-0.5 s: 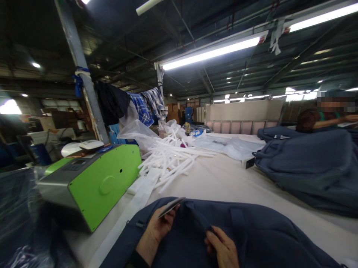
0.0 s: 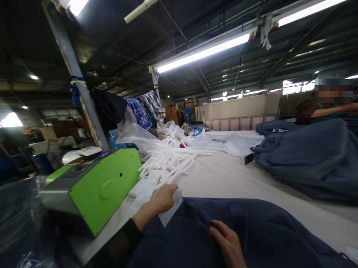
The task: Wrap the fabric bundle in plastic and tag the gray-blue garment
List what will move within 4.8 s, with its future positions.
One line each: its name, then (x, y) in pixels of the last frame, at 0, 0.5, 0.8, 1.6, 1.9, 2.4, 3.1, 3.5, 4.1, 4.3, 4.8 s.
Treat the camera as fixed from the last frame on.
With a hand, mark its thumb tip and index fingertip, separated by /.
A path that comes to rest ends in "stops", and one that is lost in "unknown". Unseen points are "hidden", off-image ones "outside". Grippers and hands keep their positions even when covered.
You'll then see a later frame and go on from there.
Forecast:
paper hang tag: (171, 208) (186, 190) (204, 204) (207, 214) (209, 218) (209, 221) (200, 220) (180, 232) (181, 249) (183, 250) (204, 221)
gray-blue fabric bag: (224, 238) (232, 239) (229, 238) (222, 243) (222, 243) (222, 243) (222, 243) (222, 243) (222, 243) (218, 246) (218, 241)
left hand: (171, 202)/(177, 196) (183, 187)/(185, 192) (211, 221)/(206, 225) (219, 254)/(215, 256) (222, 263)/(217, 266) (189, 216)/(184, 215) (189, 201)/(190, 210) (179, 220)/(178, 225) (180, 239)/(179, 233) (182, 242)/(182, 234) (206, 231)/(205, 223)
right hand: (208, 226)/(205, 225) (204, 245)/(197, 245) (207, 251)/(196, 250) (213, 216)/(208, 218) (210, 217)/(208, 223) (207, 220)/(207, 218) (206, 227)/(198, 228) (194, 241)/(188, 242) (198, 250)/(216, 263) (209, 246)/(218, 259) (211, 226)/(218, 228)

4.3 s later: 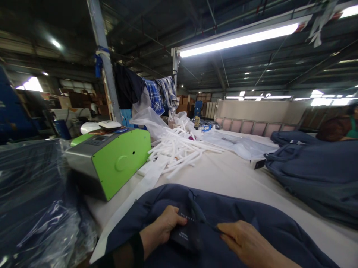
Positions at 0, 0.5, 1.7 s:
paper hang tag: (187, 230) (210, 211) (166, 171)
gray-blue fabric bag: (213, 234) (212, 230) (212, 227)
left hand: (187, 223)/(188, 217) (211, 219)/(211, 212) (166, 176)/(165, 180)
right hand: (216, 233)/(223, 245) (219, 216)/(222, 219) (238, 202)/(245, 218)

